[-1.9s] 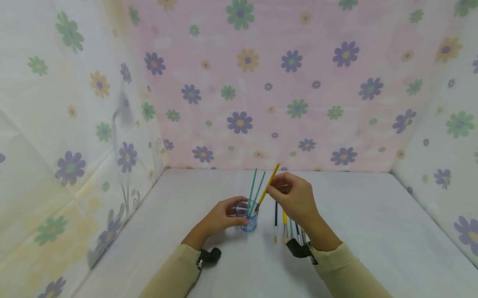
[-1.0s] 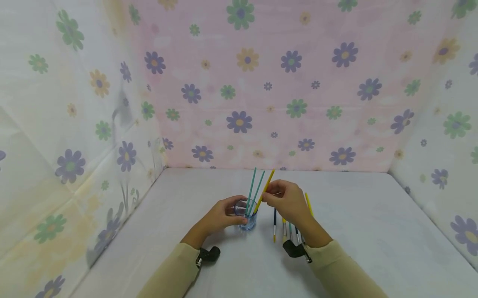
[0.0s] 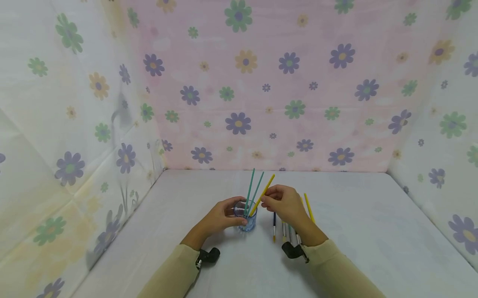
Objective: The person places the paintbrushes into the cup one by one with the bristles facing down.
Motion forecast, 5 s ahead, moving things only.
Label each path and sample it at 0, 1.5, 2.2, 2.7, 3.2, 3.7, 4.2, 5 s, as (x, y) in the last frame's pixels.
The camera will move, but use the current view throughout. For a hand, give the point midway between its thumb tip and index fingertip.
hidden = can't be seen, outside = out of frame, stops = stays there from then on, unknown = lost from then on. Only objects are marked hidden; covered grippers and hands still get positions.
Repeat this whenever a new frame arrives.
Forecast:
right hand: (258, 197) (288, 187) (299, 190) (306, 197) (312, 207) (313, 210) (308, 213) (306, 214)

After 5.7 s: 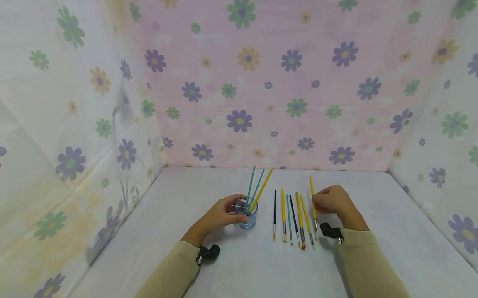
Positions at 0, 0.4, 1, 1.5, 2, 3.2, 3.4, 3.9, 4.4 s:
yellow flat paintbrush: (314, 204) (313, 193) (312, 180) (309, 172) (302, 170) (275, 177) (271, 181) (262, 189) (260, 192)
right hand: (310, 200) (308, 188) (308, 176) (304, 170) (296, 169) (270, 177) (266, 180) (258, 189) (255, 194)

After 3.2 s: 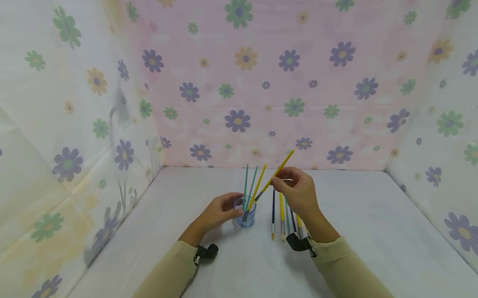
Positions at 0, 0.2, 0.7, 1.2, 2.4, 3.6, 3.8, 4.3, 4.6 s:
yellow flat paintbrush: (273, 177) (269, 180) (261, 189) (258, 192) (251, 189) stops
right hand: (268, 177) (264, 180) (256, 189) (253, 193) (264, 188) (295, 195) (297, 201) (298, 208) (298, 211)

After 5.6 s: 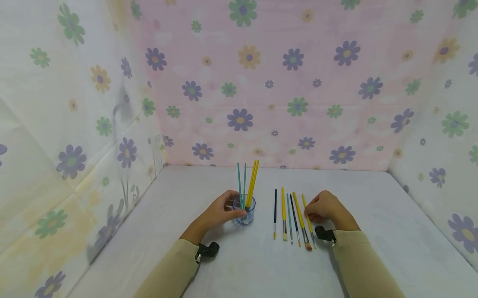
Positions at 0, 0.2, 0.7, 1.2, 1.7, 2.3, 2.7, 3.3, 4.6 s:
thin yellow paintbrush: (309, 220) (309, 218) (309, 208) (306, 198) (303, 187) (299, 176) (294, 172) (277, 177) (259, 194)
right hand: (302, 212) (303, 209) (304, 198) (302, 187) (300, 180) (297, 171) (292, 167) (274, 175) (256, 192)

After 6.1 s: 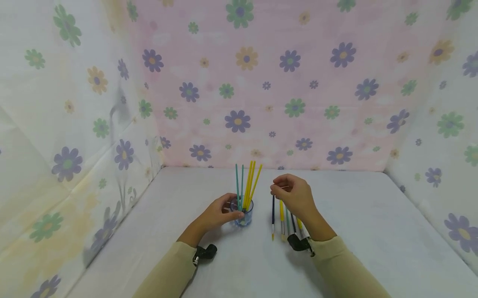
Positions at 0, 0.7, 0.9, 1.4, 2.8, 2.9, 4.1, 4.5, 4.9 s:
thick yellow paintbrush with brown bristles: (299, 221) (299, 221) (299, 221) (299, 221) (298, 222) (298, 222) (302, 217) (299, 207) (296, 198)
right hand: (267, 185) (284, 182) (286, 184) (292, 195) (291, 210) (292, 211) (297, 209) (295, 199) (293, 188)

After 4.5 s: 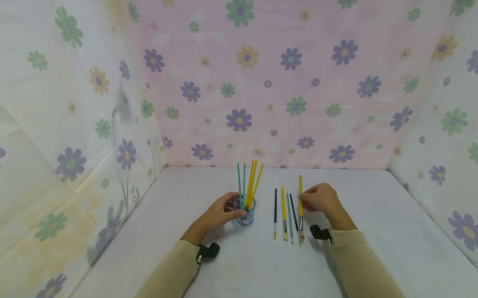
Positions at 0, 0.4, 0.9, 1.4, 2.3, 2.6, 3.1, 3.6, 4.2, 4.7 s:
thick yellow paintbrush with brown bristles: (301, 206) (298, 197) (297, 185) (292, 178) (280, 179) (275, 180) (268, 186) (262, 192) (261, 193) (261, 188)
right hand: (297, 197) (294, 187) (295, 177) (290, 171) (276, 175) (272, 177) (264, 183) (257, 190) (255, 193) (262, 188)

